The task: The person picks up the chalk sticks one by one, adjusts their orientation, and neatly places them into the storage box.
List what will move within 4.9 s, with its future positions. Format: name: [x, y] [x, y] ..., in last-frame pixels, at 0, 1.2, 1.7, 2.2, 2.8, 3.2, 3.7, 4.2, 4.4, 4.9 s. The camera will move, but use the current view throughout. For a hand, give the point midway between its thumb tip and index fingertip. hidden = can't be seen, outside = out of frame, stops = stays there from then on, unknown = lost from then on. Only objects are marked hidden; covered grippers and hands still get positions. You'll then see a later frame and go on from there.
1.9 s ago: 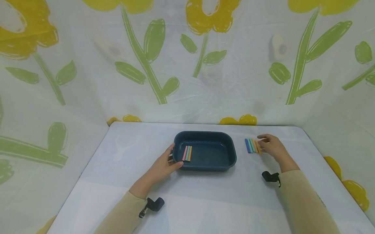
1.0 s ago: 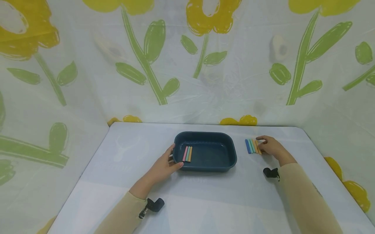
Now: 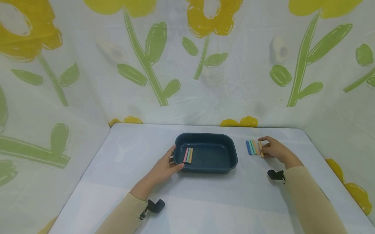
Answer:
orange chalk stick: [261, 150] [249, 147] [237, 142] [220, 142] [205, 146] [200, 150] [198, 153] [197, 154] [197, 154] [194, 156]
right hand: [259, 146] [248, 142] [236, 136] [219, 137] [204, 143] [198, 147] [196, 150] stops

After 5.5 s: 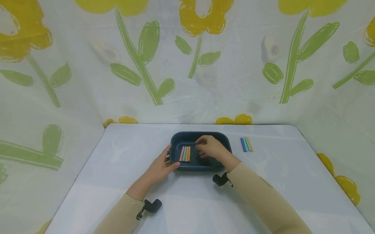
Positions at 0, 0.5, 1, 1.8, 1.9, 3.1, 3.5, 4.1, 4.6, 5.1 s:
right hand: [195, 146] [204, 139] [216, 136] [240, 134] [242, 134] [250, 141] [248, 142] [250, 141] [250, 139] [247, 137]

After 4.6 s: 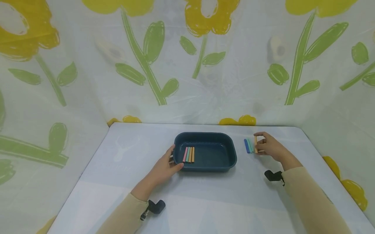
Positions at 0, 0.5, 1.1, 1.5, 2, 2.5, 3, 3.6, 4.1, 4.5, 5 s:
orange chalk stick: [256, 145] [253, 143] [241, 141] [227, 142] [216, 143] [208, 147] [202, 151] [200, 152] [198, 154] stops
right hand: [254, 140] [251, 138] [239, 136] [225, 137] [215, 139] [207, 143] [201, 147] [197, 150] stops

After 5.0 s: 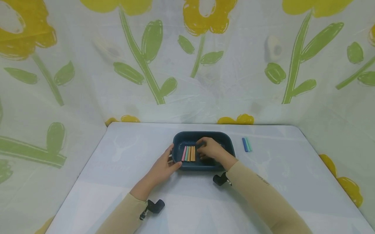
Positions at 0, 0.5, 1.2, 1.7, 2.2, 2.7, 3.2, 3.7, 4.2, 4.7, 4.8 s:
right hand: [196, 148] [205, 141] [224, 135] [238, 135] [247, 136] [249, 137] stops

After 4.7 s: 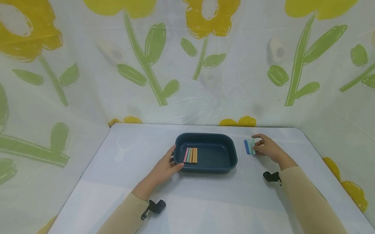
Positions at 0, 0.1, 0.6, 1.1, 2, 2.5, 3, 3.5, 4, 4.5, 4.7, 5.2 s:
mint green chalk stick: [253, 146] [254, 146] [248, 145] [237, 144] [214, 145] [204, 148] [201, 152] [200, 154] stops
right hand: [252, 143] [251, 142] [246, 142] [235, 140] [213, 141] [203, 144] [199, 149] [198, 151] [198, 152] [200, 151] [202, 150] [213, 144]

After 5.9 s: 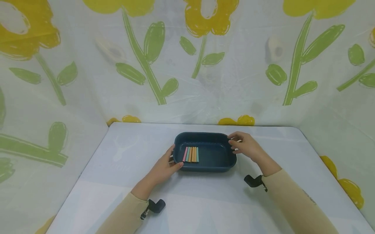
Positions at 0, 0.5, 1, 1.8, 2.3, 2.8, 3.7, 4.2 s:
right hand: [228, 140] [239, 140] [246, 140] [248, 142] [247, 143] [247, 143] [249, 142] [246, 138]

